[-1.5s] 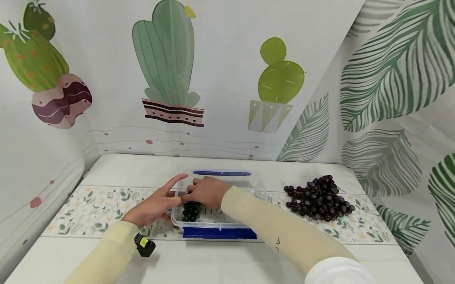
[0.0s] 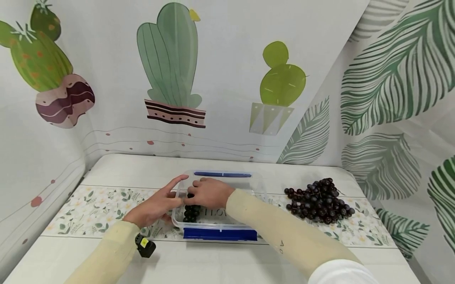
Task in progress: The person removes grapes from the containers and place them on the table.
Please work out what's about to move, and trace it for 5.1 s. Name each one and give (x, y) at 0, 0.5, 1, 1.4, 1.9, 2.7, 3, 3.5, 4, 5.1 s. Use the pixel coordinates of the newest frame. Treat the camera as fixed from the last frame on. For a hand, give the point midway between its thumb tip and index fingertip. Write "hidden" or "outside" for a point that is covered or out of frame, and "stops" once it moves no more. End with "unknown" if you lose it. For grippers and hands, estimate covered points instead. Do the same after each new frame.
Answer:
small bunch of black grapes: (191, 209) (193, 207) (199, 204) (206, 201) (215, 197) (236, 192) (251, 191) (285, 196) (300, 219) (305, 233)
right hand: (193, 202) (197, 201) (201, 195) (209, 190) (219, 184) (241, 178) (259, 181) (297, 191) (312, 216) (311, 235)

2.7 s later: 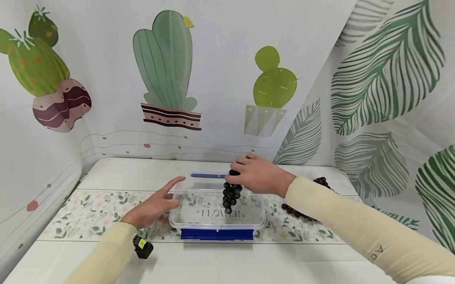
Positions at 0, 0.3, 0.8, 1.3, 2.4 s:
small bunch of black grapes: (231, 192) (246, 190) (279, 195) (294, 217) (300, 231)
right hand: (236, 178) (254, 181) (291, 190) (306, 214) (305, 233)

